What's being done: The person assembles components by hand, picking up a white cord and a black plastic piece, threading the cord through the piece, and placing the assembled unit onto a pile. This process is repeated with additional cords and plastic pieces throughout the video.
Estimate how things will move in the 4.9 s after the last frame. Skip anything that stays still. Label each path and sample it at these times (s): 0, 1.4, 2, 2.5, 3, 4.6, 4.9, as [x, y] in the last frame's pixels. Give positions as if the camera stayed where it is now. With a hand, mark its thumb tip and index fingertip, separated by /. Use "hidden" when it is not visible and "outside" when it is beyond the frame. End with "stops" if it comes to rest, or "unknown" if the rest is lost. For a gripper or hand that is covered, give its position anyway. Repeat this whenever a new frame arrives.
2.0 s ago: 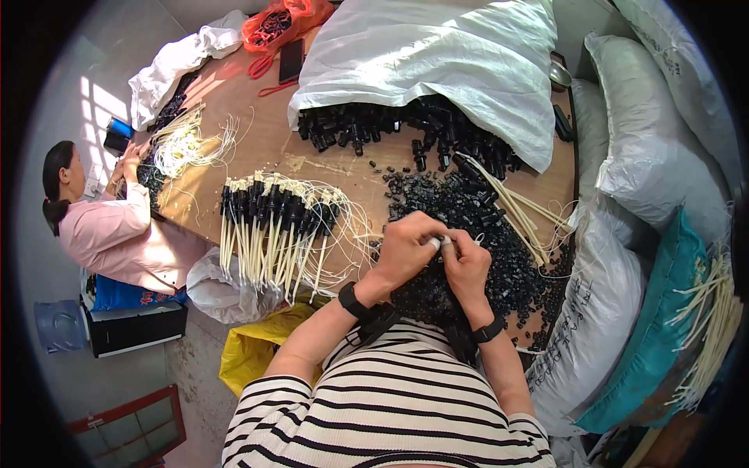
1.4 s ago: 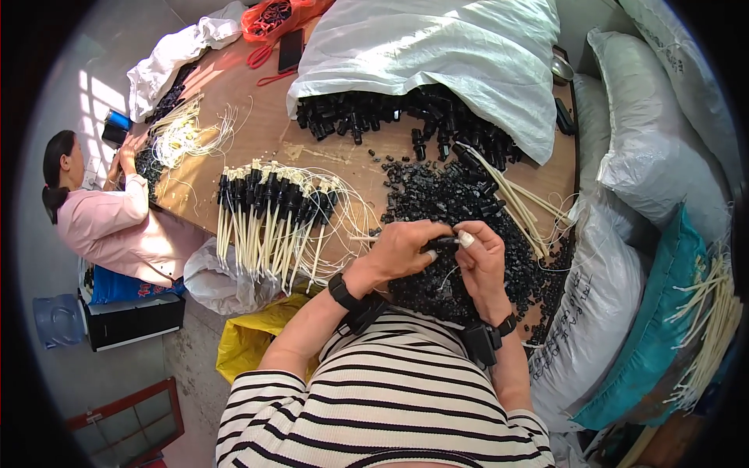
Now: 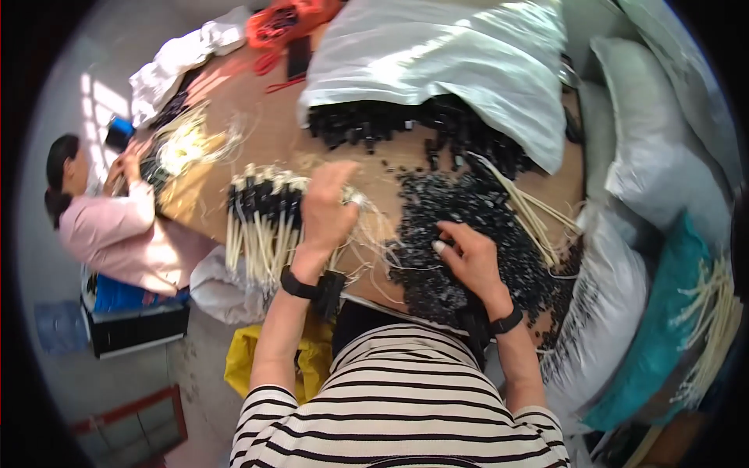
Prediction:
cream plastic rod with white cord: hidden [396, 235] [415, 195] [415, 233] [377, 248] [478, 252] [371, 252]
black plastic tube fitting: hidden [477, 242] [401, 211] [428, 231] [435, 254] [442, 254] [434, 250]
small black plastic clip: hidden hidden hidden hidden hidden [443, 242] [424, 236]
left hand: [353, 195]/[356, 169] [458, 244]/[466, 235] [414, 228]/[417, 217] [416, 239]/[430, 222] [426, 256]/[444, 237] [439, 243]/[445, 234] [427, 236]/[432, 229]
right hand: [444, 244]/[444, 223] [482, 237]/[485, 223] [454, 248]/[461, 244] [455, 246]/[453, 240] [445, 253]/[446, 246] [449, 248]/[451, 242] [448, 254]/[455, 246]

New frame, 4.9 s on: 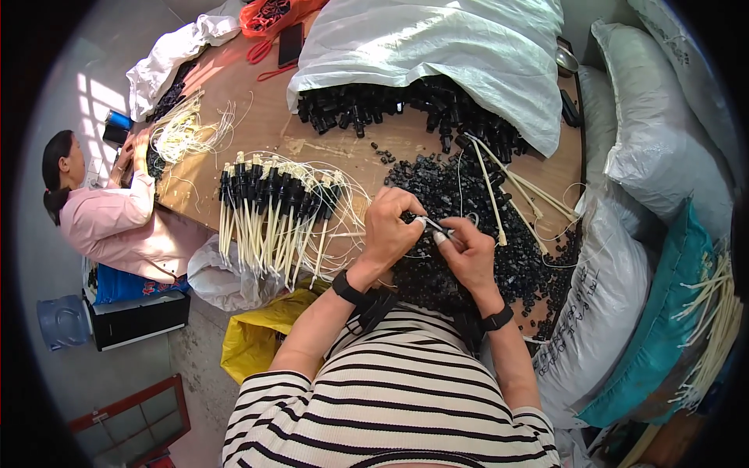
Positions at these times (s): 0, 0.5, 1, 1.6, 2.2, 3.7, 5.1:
cream plastic rod with white cord: [357, 235] [440, 226] [404, 193] hidden hidden hidden hidden
black plastic tube fitting: [421, 232] [422, 230] [374, 207] hidden hidden hidden hidden
cream plastic rod with white cord: [490, 191] [490, 191] [490, 191] [464, 177] [449, 184] [421, 207] [340, 255]
black plastic tube fitting: hidden hidden hidden hidden [392, 180] [406, 219] [411, 253]
left hand: [414, 218]/[419, 211] [421, 236]/[435, 218] [367, 215]/[373, 199] [376, 138]/[373, 119] [391, 190]/[398, 166] [405, 230]/[416, 215] [401, 260]/[418, 228]
right hand: [436, 236]/[443, 228] [446, 243]/[437, 225] [457, 217]/[462, 195] [452, 227]/[458, 217] [477, 217]/[484, 217] [432, 239]/[432, 232] [425, 239]/[424, 235]

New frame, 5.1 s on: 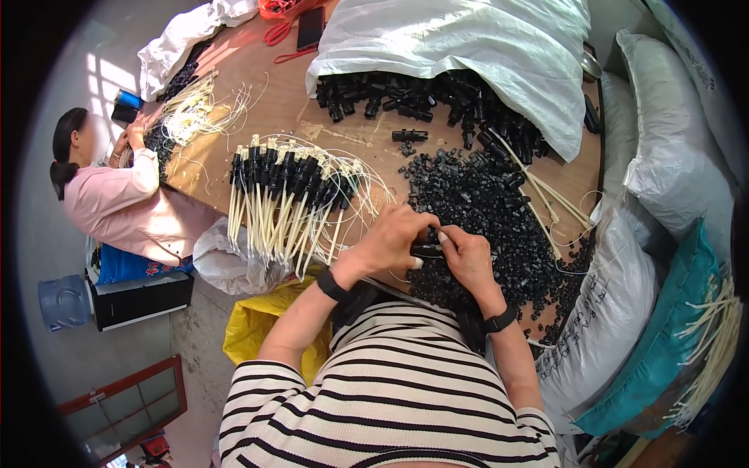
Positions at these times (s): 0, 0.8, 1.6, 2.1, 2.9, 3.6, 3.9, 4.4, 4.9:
cream plastic rod with white cord: [357, 249] [407, 247] [491, 231] [370, 238] [345, 233] hidden hidden hidden hidden
black plastic tube fitting: [426, 249] [435, 245] [446, 237] [436, 239] [427, 228] hidden hidden hidden hidden
cream plastic rod with white cord: [532, 184] [532, 184] [532, 184] [532, 184] [532, 184] [517, 168] [520, 161] [455, 210] [401, 186]
black plastic tube fitting: [410, 136] [410, 136] [410, 136] [410, 136] [410, 136] [412, 139] [395, 152] [407, 183] [387, 194]
small black plastic clip: hidden [413, 196] [451, 218] [426, 221] hidden hidden hidden hidden hidden
left hand: [415, 255]/[435, 224] [414, 211]/[419, 201] [443, 226]/[455, 213] [435, 225]/[441, 211] [408, 231]/[415, 217] [408, 142]/[418, 126] [401, 157]/[405, 148] [404, 189]/[418, 176] [403, 204]/[405, 195]
right hand: [441, 235]/[439, 231] [444, 239]/[440, 235] [460, 223]/[459, 218] [455, 238]/[455, 228] [430, 235]/[436, 220] [534, 197]/[538, 192] [533, 199]/[534, 198] [487, 236]/[488, 229] [492, 237]/[497, 236]

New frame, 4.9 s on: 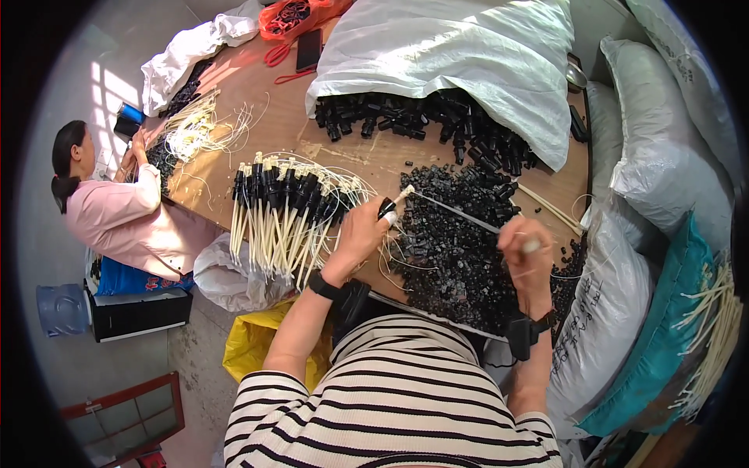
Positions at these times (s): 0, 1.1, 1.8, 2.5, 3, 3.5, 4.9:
cream plastic rod with white cord: [398, 199] [368, 245] [408, 247] [379, 237] [377, 240] [369, 245] hidden
black plastic tube fitting: [385, 208] [430, 251] [433, 248] [443, 243] [437, 248] [434, 240] hidden
small black plastic clip: hidden hidden [406, 180] [448, 223] [430, 228] hidden hidden
left hand: [400, 218]/[402, 209] [424, 254]/[442, 234] [397, 183]/[405, 170] [437, 220]/[456, 195] [436, 232]/[439, 223] [434, 248]/[446, 228] [475, 182]/[492, 183]
right hand: [485, 244]/[490, 244] [445, 249]/[443, 239] [446, 242]/[444, 240] [452, 230]/[450, 233] [447, 235]/[448, 237] [457, 247]/[450, 232] [552, 218]/[553, 216]

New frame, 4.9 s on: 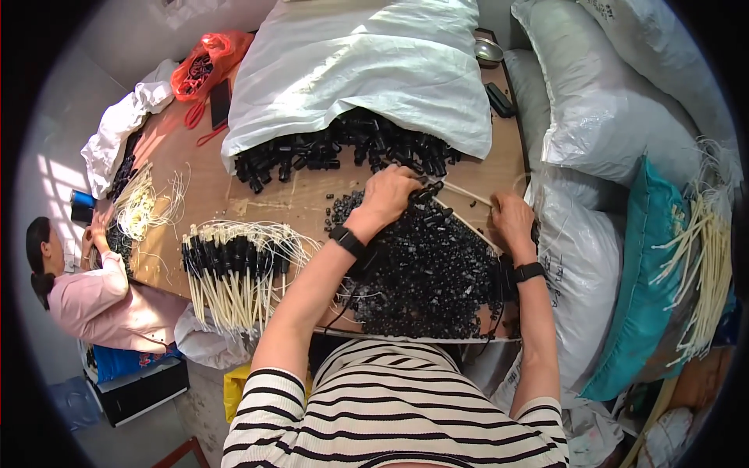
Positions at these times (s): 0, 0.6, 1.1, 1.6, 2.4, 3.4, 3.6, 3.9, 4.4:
cream plastic rod with white cord: [470, 195] [421, 202] [401, 250] [343, 232] [377, 252] [343, 278] [349, 277] [360, 267] [413, 259]
black plastic tube fitting: [424, 191] [390, 196] [386, 239] [336, 241] [371, 258] [379, 270] [386, 269] [385, 261] [382, 268]
cream plastic rod with white cord: [470, 192] [433, 217] stops
small black plastic clip: hidden hidden hidden hidden hidden [335, 223] [333, 223] [371, 241] [383, 252]
left hand: [402, 192]/[420, 187] [378, 200]/[394, 188] [376, 241]/[389, 229] [345, 249]/[344, 240] [359, 266]/[370, 247] [327, 227]/[330, 215] [327, 228]/[329, 214] [362, 245]/[368, 232] [378, 256]/[381, 242]
right hand: [494, 203]/[495, 200] [449, 234]/[445, 223] [425, 266]/[413, 245] [430, 259]/[434, 260] [390, 259]/[386, 252] [392, 262]/[389, 258] [397, 259]/[395, 257] [397, 254]/[394, 250] [392, 257]/[391, 251]

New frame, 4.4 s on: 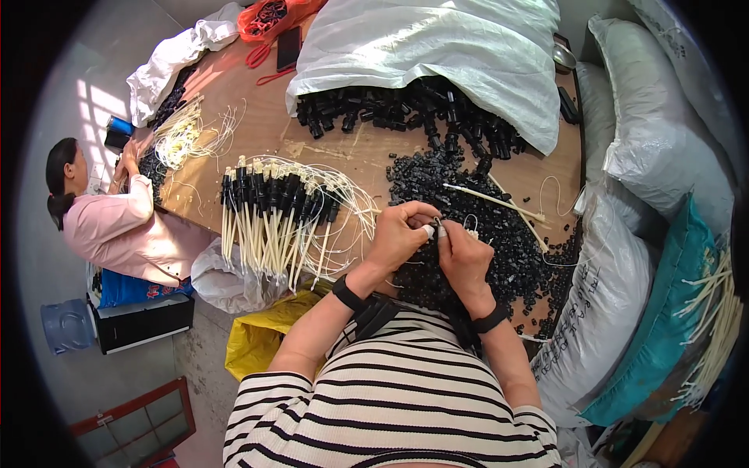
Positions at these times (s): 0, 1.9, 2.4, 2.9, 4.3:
cream plastic rod with white cord: [470, 234] [352, 200] hidden hidden hidden
black plastic tube fitting: [432, 239] [339, 207] hidden hidden hidden
cream plastic rod with white cord: [494, 201] [494, 201] [478, 199] [458, 192] [440, 190]
black plastic tube fitting: hidden hidden [433, 135] [419, 175] [411, 213]
left hand: [429, 227]/[435, 213] [350, 214]/[347, 200] [431, 144]/[433, 131] [411, 186]/[429, 164] [419, 220]/[421, 213]
right hand: [444, 230]/[445, 224] [472, 213]/[475, 196] [519, 211]/[518, 202] [485, 226]/[484, 209] [448, 244]/[456, 240]

